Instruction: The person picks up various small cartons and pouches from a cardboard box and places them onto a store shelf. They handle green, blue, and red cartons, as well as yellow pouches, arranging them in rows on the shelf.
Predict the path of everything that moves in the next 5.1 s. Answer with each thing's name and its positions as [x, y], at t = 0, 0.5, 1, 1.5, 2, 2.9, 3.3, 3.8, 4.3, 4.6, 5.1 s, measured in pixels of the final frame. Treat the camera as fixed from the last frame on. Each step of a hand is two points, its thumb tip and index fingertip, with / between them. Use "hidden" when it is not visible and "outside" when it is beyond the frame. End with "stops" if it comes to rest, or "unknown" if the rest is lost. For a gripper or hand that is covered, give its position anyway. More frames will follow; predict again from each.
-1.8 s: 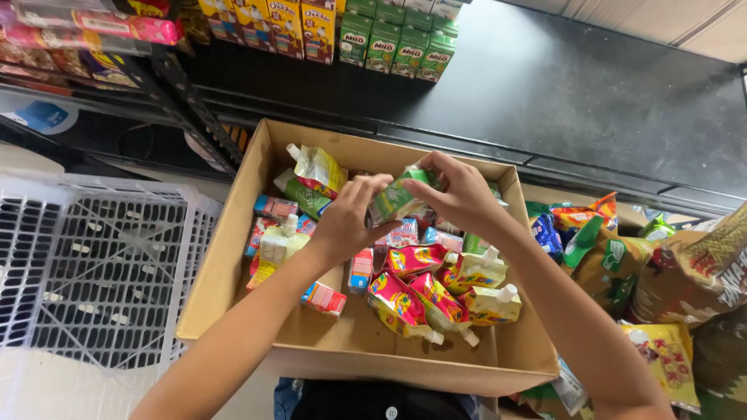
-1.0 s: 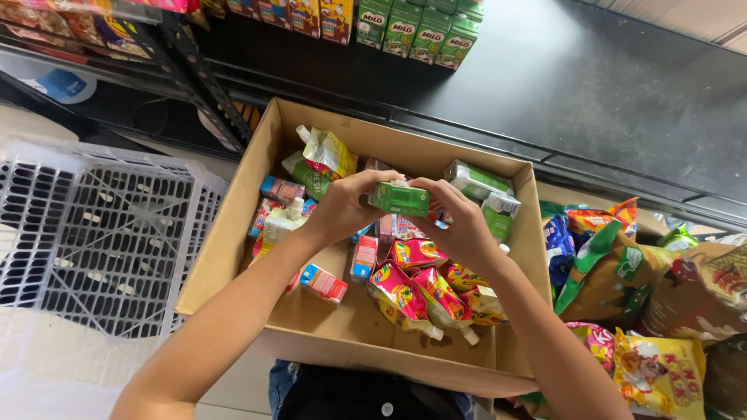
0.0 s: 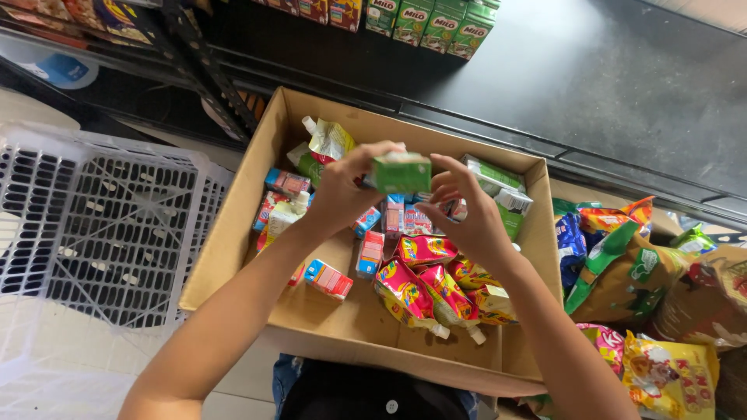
green Milo carton: [403, 174] [236, 98] [237, 97] [393, 152] [410, 165] [403, 170] [400, 169] [382, 75] outside outside outside
blue and pink Dutch Mill carton: [394, 215] [393, 201] [457, 164] [470, 172] [456, 179] [453, 184] [449, 184] [488, 155] [517, 154] [515, 153] [510, 155]
left hand: [395, 184]/[397, 147] [286, 102]/[272, 91] [288, 105]/[269, 90] [393, 184]/[384, 148] [412, 206]/[413, 170] [409, 207]/[408, 170] [407, 203]/[409, 170] [402, 108]/[386, 69] outside outside outside
right hand: [419, 210]/[434, 159] [383, 217]/[404, 191] [472, 168]/[452, 148] [487, 183]/[482, 150] [468, 193]/[476, 155] [456, 205]/[469, 165] [455, 204]/[466, 162] [499, 161]/[503, 142] [525, 169]/[533, 148] [516, 171]/[526, 150] [516, 172]/[522, 153]

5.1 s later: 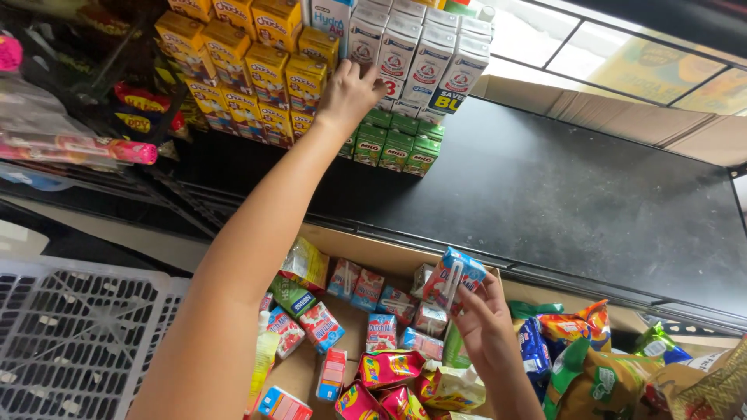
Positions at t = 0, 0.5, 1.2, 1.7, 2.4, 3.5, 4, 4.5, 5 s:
blue and pink Dutch Mill carton: [454, 280] [410, 130] [395, 103] [380, 114] stops
blue and pink Dutch Mill carton: [343, 279] [343, 279] [343, 279] [348, 284] [355, 276] [274, 301] [299, 336] [313, 350] [309, 348]
blue and pink Dutch Mill carton: [368, 289] [368, 289] [368, 289] [368, 289] [368, 289] [367, 300] [374, 330] [373, 336] [410, 312]
left hand: [363, 91]/[374, 89] [321, 303]/[323, 273] [316, 303]/[320, 283] [288, 292]/[288, 271] [306, 293]/[307, 261] [303, 302]/[282, 271] [316, 340]/[305, 304] [328, 361]/[317, 317] [324, 359]/[315, 315]
right hand: [467, 289]/[473, 268] [416, 140]/[430, 118] [398, 118]/[413, 110] [358, 303]/[352, 286] [346, 284]/[377, 249] [369, 288]/[359, 283] [382, 345]/[387, 308] [384, 349]/[392, 325] [441, 310]/[417, 289]

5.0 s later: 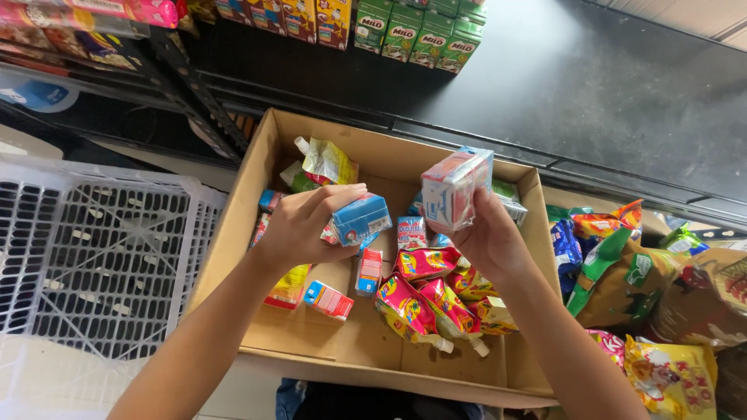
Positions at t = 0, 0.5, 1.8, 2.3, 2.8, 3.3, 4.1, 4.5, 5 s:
blue and pink Dutch Mill carton: [360, 219] [362, 220] [364, 215] [365, 205] [362, 200] [350, 209] [380, 196] [363, 190] [363, 196]
blue and pink Dutch Mill carton: [456, 189] [432, 201] [440, 152] outside outside stops
left hand: [366, 240]/[359, 191] [368, 240]/[358, 191] [367, 237]/[365, 192] [364, 237]/[368, 191] [368, 228]/[364, 182] [371, 227]/[347, 189] [383, 218]/[362, 170] [358, 205]/[339, 174] [363, 211]/[343, 180]
right hand: [484, 190]/[456, 174] [436, 226]/[441, 187] [438, 173]/[448, 134] [455, 0]/outside outside [382, 257]/[379, 197] [403, 222]/[418, 181] [383, 247]/[366, 202] [372, 258]/[363, 211]

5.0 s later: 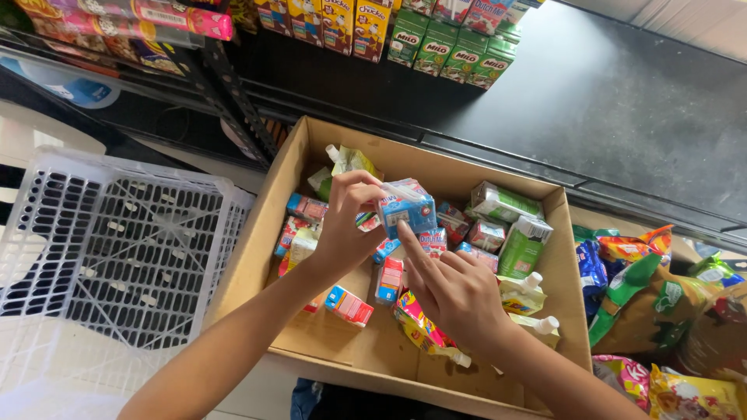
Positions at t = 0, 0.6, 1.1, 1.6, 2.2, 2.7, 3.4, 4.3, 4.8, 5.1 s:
blue and pink Dutch Mill carton: [406, 209] [409, 209] [405, 205] [430, 203] [529, 10] [523, 22] [526, 16] stops
blue and pink Dutch Mill carton: hidden hidden hidden [383, 243] [383, 243] [383, 243] [376, 235] [345, 180] [360, 193] [358, 191]
left hand: [398, 222]/[384, 191] [399, 222]/[385, 190] [400, 218]/[381, 185] [412, 229]/[402, 174] [383, 204]/[360, 152] [378, 202]/[358, 152] [366, 203]/[370, 176] [360, 173]/[337, 146] [379, 190]/[370, 159] [373, 188]/[367, 158]
right hand: [408, 269]/[404, 223] [413, 261]/[416, 218] [410, 259]/[410, 215] [438, 230]/[448, 185] [528, 23]/outside [528, 25]/[534, 24] [379, 258]/[405, 236] [355, 243]/[367, 238] [348, 254]/[352, 247] [378, 269]/[374, 225]

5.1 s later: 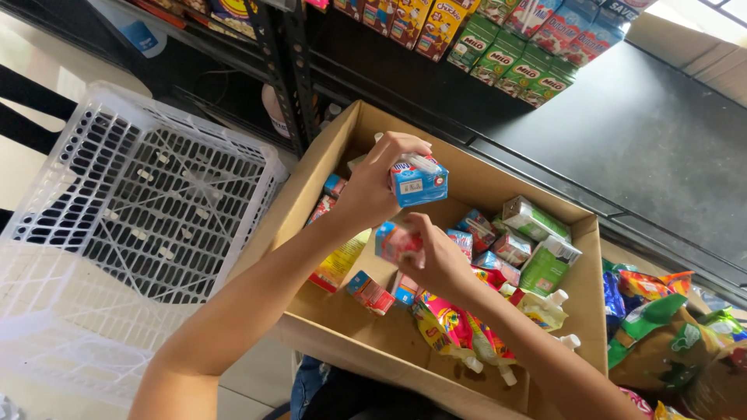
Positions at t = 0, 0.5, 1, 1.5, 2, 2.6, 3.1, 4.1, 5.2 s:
blue and pink Dutch Mill carton: [418, 180] [423, 186] [425, 187] [455, 135] [495, 10] [511, 6] [500, 15] stops
blue and pink Dutch Mill carton: [397, 243] [423, 253] [430, 249] [599, 194] [650, 188] [607, 191] [548, 204] [510, 185] [504, 196]
left hand: [422, 181]/[425, 150] [425, 189]/[431, 154] [422, 188]/[429, 155] [455, 154]/[458, 118] outside [490, 5]/outside [517, 221]/[534, 177] [483, 198]/[498, 161] [495, 210]/[503, 172]
right hand: [403, 262]/[407, 219] [417, 277]/[426, 202] [426, 276]/[457, 206] [568, 215]/[583, 180] [591, 209]/[636, 181] [563, 213]/[607, 186] [511, 222]/[552, 190] [512, 227]/[520, 190] [508, 222]/[529, 179]

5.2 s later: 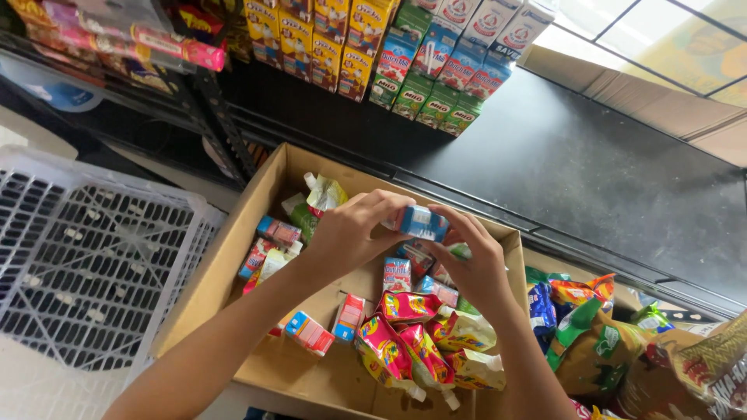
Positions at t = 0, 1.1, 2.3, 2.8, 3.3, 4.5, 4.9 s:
blue and pink Dutch Mill carton: [418, 222] [435, 78] stops
blue and pink Dutch Mill carton: [278, 230] [278, 230] [345, 248] [422, 239] [432, 242] [478, 238] [469, 233]
blue and pink Dutch Mill carton: [254, 258] [254, 258] hidden hidden [276, 262] [309, 238] [385, 212]
left hand: [409, 236]/[409, 201] [353, 162]/[354, 144] [339, 151]/[337, 122] [310, 243]/[308, 234] [289, 269]/[296, 258] [293, 253]/[307, 222] [377, 238]/[379, 187]
right hand: [425, 245]/[436, 205] [452, 102]/[468, 101] [357, 269]/[358, 247] [425, 262]/[441, 230] [430, 263]/[449, 231] [491, 245]/[487, 205] [459, 247]/[478, 225]

